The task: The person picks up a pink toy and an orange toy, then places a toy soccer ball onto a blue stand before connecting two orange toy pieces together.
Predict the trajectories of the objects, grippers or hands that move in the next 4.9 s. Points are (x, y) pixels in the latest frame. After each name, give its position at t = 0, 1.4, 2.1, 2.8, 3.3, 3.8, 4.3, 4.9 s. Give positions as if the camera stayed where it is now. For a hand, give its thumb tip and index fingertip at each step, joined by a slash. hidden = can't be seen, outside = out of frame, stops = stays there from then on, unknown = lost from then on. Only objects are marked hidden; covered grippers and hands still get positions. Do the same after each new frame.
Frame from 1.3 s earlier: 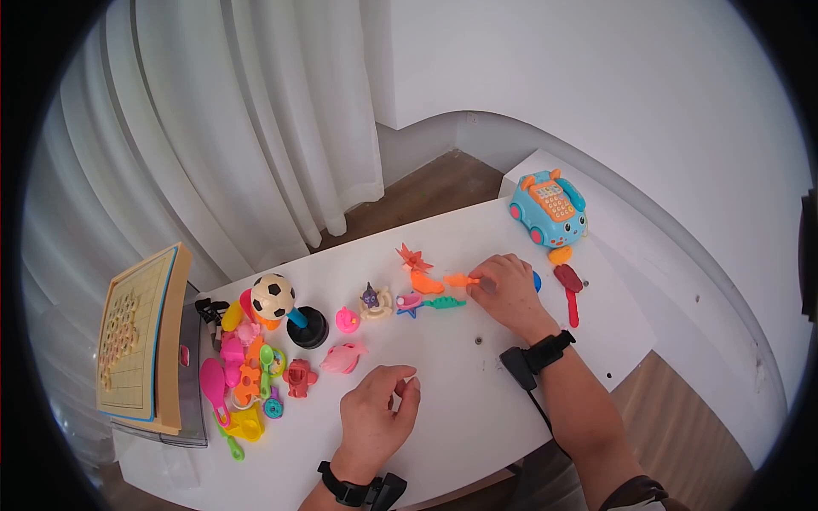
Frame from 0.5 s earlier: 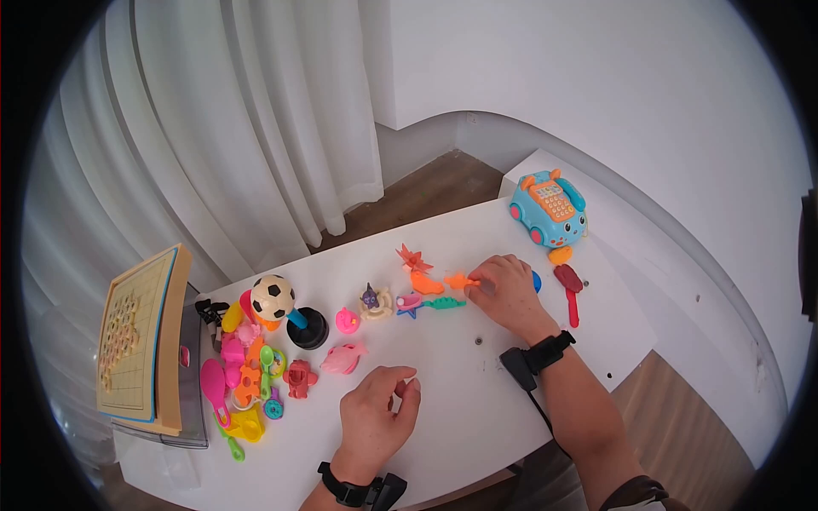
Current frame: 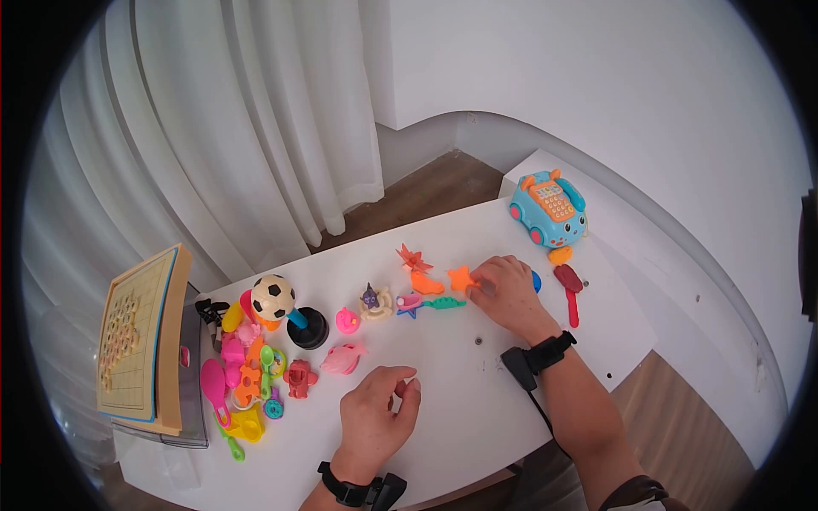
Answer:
orange star-shaped toy piece: (460, 277) (417, 373) (416, 375) (414, 375) (401, 381) (407, 387) (413, 381) (415, 386)
orange oblong toy piece: (426, 284) (438, 275) (469, 280) (479, 300) (426, 343) (410, 359) (421, 335) (431, 382)
left hand: (412, 384)/(409, 375) (415, 388)/(412, 362) (411, 387)/(409, 365) (409, 386)/(407, 364) (406, 383)/(403, 362) (397, 368)/(397, 361) (411, 388)/(403, 361) (401, 388)/(399, 366)
right hand: (473, 291)/(474, 282) (456, 280)/(450, 265) (483, 290)/(470, 276) (482, 293)/(476, 274) (431, 342)/(433, 328) (421, 364)/(420, 349) (438, 344)/(440, 337) (440, 370)/(427, 367)

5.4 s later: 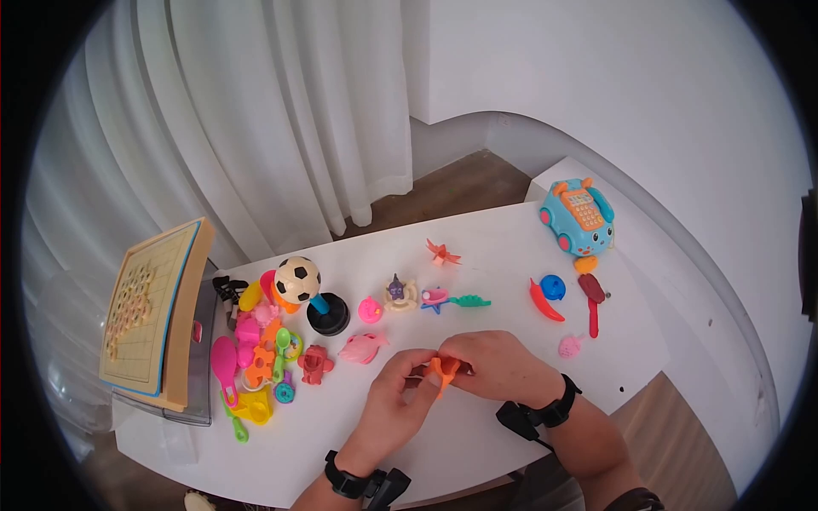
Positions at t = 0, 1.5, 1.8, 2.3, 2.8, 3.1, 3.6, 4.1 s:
orange star-shaped toy piece: (437, 372) (427, 366) (436, 370) (432, 374) (433, 372) (430, 374) (429, 370) (435, 354)
orange oblong toy piece: (449, 368) (440, 361) (445, 365) (436, 365) (435, 365) (430, 363) (434, 364) (438, 346)
left hand: (437, 375)/(433, 359) (430, 373)/(425, 360) (431, 384)/(426, 357) (430, 382)/(427, 363) (427, 382)/(425, 362) (429, 381)/(424, 357) (427, 382)/(424, 357) (424, 378)/(419, 348)
right hand: (449, 374)/(447, 362) (448, 368)/(447, 345) (452, 372)/(455, 358) (451, 373)/(449, 358) (447, 375)/(447, 359) (446, 376)/(442, 355) (448, 372)/(449, 358) (453, 357)/(452, 344)

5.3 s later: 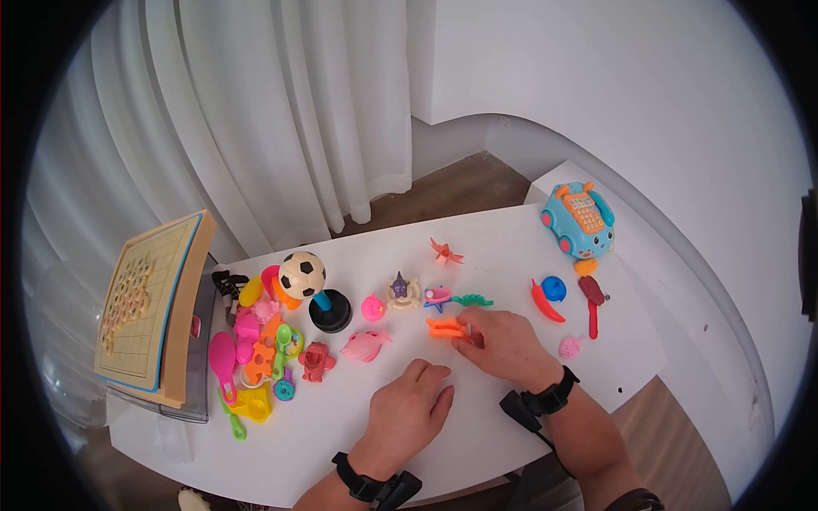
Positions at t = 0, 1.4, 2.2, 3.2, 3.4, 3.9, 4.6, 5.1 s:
orange oblong toy piece: (445, 324) (441, 331) (436, 333) (440, 336) (440, 342) (438, 334) (464, 301) (444, 320)
right hand: (459, 342)/(463, 323) (454, 347)/(460, 334) (447, 346)/(450, 336) (454, 354)/(459, 336) (452, 359)/(458, 336) (456, 350)/(460, 338) (480, 317)/(486, 310) (468, 330)/(470, 324)

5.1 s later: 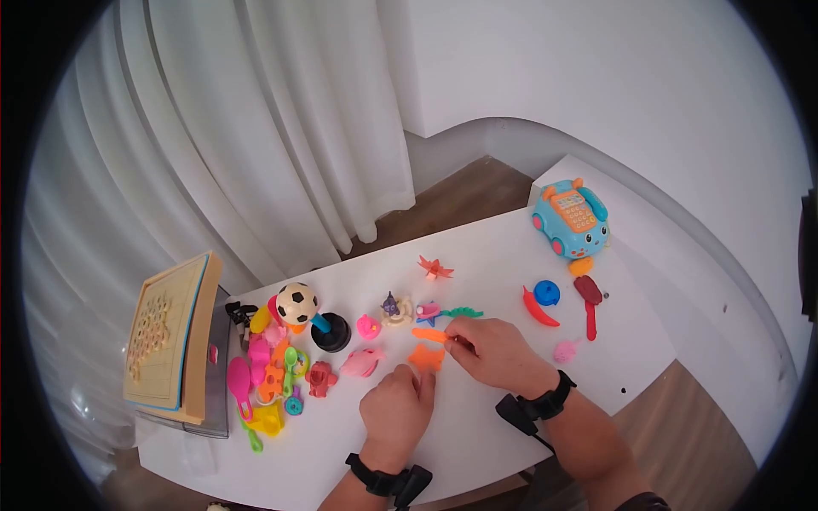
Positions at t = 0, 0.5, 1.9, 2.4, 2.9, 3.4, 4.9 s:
orange oblong toy piece: (429, 335) (425, 354) stops
right hand: (453, 343)/(455, 337) (447, 359)/(447, 350) stops

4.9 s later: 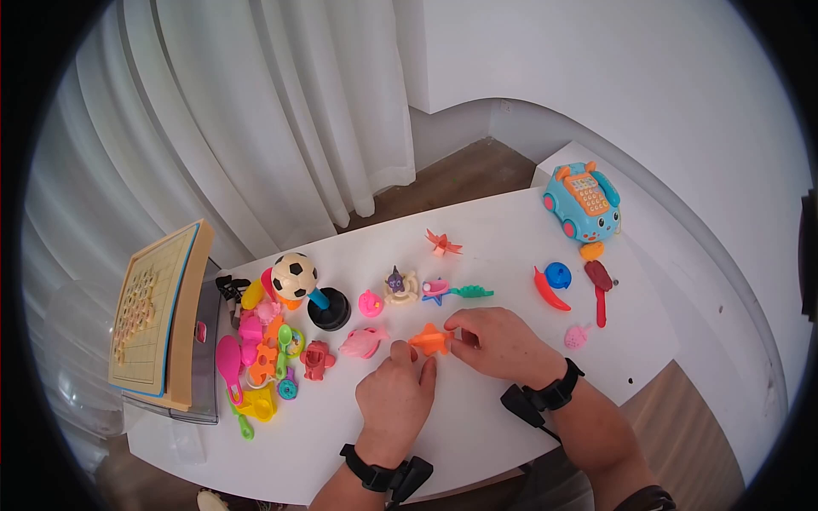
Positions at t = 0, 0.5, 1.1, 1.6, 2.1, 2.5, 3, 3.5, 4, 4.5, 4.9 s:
left hand: (430, 363)/(408, 359) (430, 364)/(406, 350) (429, 365)/(403, 341) (430, 365)/(403, 341) (431, 365)/(410, 356) (438, 373)/(418, 363) (471, 399)/(450, 366) (470, 399)/(450, 364) (467, 396)/(448, 360) stops

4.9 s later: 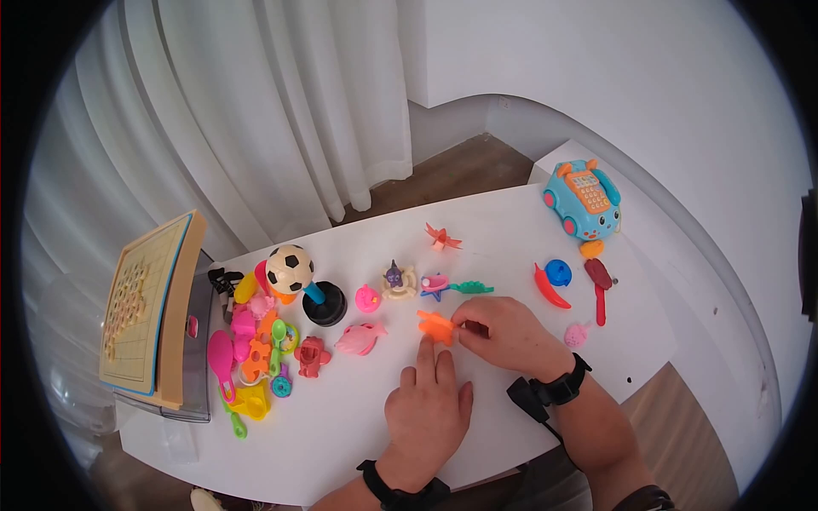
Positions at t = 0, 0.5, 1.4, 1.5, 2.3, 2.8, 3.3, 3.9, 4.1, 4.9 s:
right hand: (462, 332)/(463, 324) (461, 336)/(459, 325) (460, 329)/(459, 320) (460, 329)/(459, 321) (461, 331)/(457, 314) (475, 306)/(470, 287) (479, 301)/(473, 283) (462, 336)/(453, 318) (459, 335)/(452, 317) (455, 325)/(451, 315)

